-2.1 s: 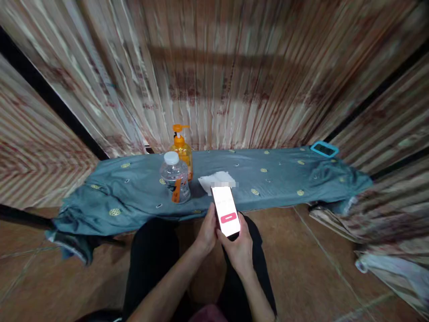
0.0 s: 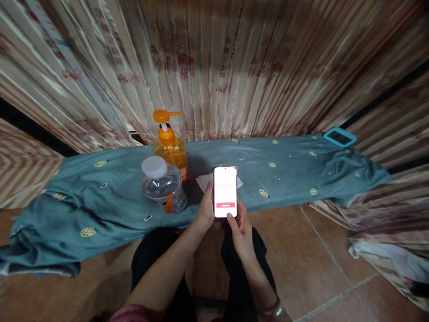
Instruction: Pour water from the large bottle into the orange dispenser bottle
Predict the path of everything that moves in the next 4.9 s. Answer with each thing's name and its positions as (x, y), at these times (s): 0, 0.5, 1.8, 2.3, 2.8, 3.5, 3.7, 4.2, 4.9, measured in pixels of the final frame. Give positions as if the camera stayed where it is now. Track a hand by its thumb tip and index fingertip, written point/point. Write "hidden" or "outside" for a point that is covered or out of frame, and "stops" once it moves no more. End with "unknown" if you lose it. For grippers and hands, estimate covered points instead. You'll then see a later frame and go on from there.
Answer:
smartphone: (225, 192) (231, 192) (283, 170) (297, 162) (297, 160) (298, 163) stops
left hand: (211, 181)/(226, 181) (216, 184)/(231, 182) (221, 185)/(235, 189) (221, 185)/(233, 190) (219, 187)/(232, 191) (226, 206)/(225, 200) (205, 223)/(206, 216) (176, 189)/(124, 158) (182, 193)/(160, 177)
right hand: (229, 213)/(236, 199) (219, 216)/(246, 199) (281, 182)/(281, 185) (292, 169)/(297, 175) (289, 169)/(304, 171) (265, 176)/(277, 167) (237, 185)/(240, 172) (137, 175)/(149, 153) (116, 171)/(157, 163)

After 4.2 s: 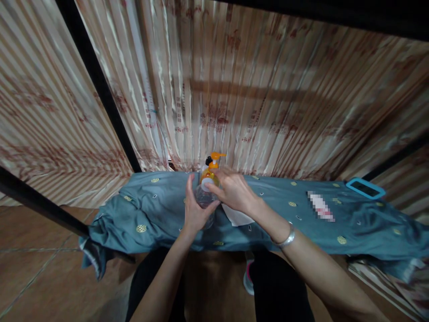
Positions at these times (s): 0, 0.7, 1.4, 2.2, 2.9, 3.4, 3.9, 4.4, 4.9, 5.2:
white bottle cap: (206, 184) hidden hidden hidden hidden hidden (226, 175) (266, 213) (274, 208) (275, 209)
left hand: (220, 200)/(194, 175) (217, 209)/(201, 194) (216, 208)/(201, 194) (217, 210)/(202, 194) (217, 210)/(202, 194) (217, 210)/(202, 194) (216, 210)/(202, 193) (215, 209)/(197, 189) (213, 211)/(192, 189) (213, 211)/(192, 189)
right hand: (206, 184)/(209, 174) (193, 181)/(207, 182) (195, 185)/(211, 181) (203, 189)/(211, 186) (203, 189)/(207, 180) (207, 189)/(208, 183) (225, 184)/(223, 174) (263, 211)/(269, 209) (271, 210)/(277, 204) (257, 204)/(259, 196)

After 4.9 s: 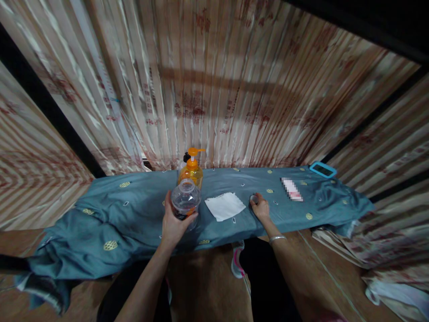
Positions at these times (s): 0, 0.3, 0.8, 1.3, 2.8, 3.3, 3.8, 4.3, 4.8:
orange dispenser bottle: (192, 176) (192, 176) (192, 176) (192, 176) (198, 177) (224, 188) (227, 189) (225, 191) (223, 196)
orange pump head with tube: (193, 157) (193, 157) (193, 157) (193, 157) (206, 152) (234, 158) (239, 165) (234, 165) (236, 168)
left hand: (195, 212)/(170, 191) (195, 213)/(169, 191) (195, 212)/(169, 191) (195, 212)/(169, 192) (225, 242)/(215, 215) (228, 222)/(209, 197) (232, 202)/(223, 186) (230, 202)/(220, 190) (229, 204)/(217, 190)
right hand: (252, 200)/(256, 194) (239, 197)/(240, 189) (230, 199)/(230, 197) (215, 212)/(219, 198) (196, 163)/(198, 160) (226, 170)/(226, 166) (229, 177)/(236, 172) (228, 180)/(225, 171) (228, 183)/(230, 171)

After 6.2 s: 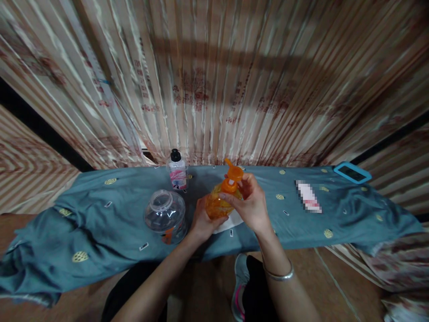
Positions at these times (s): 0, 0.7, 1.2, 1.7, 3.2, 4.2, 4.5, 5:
orange dispenser bottle: (220, 202) (221, 203) (225, 201) (226, 201) (225, 199) (229, 203) stops
orange pump head with tube: (233, 179) (233, 180) (253, 171) (258, 157) (289, 206) (273, 207) stops
left hand: (225, 217)/(214, 196) (227, 218)/(215, 198) (229, 218)/(220, 198) (228, 218)/(221, 201) (225, 216)/(218, 197) (222, 251)/(209, 219) (182, 268)/(144, 245) (182, 222)/(162, 208)
right hand: (221, 196)/(234, 179) (225, 199)/(225, 178) (235, 186)/(236, 174) (237, 181)/(239, 162) (285, 212)/(289, 214) (253, 253)/(260, 234) (207, 266)/(210, 246) (196, 271)/(193, 264)

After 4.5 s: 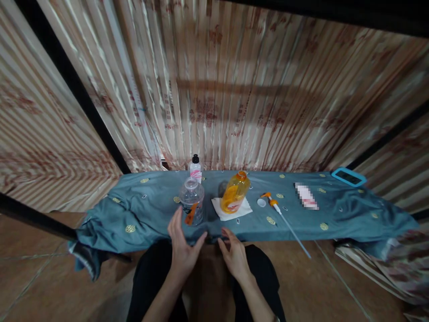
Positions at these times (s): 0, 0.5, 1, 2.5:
large clear plastic bottle: (192, 201) (192, 199) (212, 218) (263, 223)
left hand: (204, 230)/(182, 209) (201, 205)/(187, 195) (224, 230)/(211, 208) (241, 196)/(233, 177)
right hand: (220, 238)/(222, 228) (212, 242)/(209, 239) (233, 236)/(222, 227) (280, 240)/(270, 231)

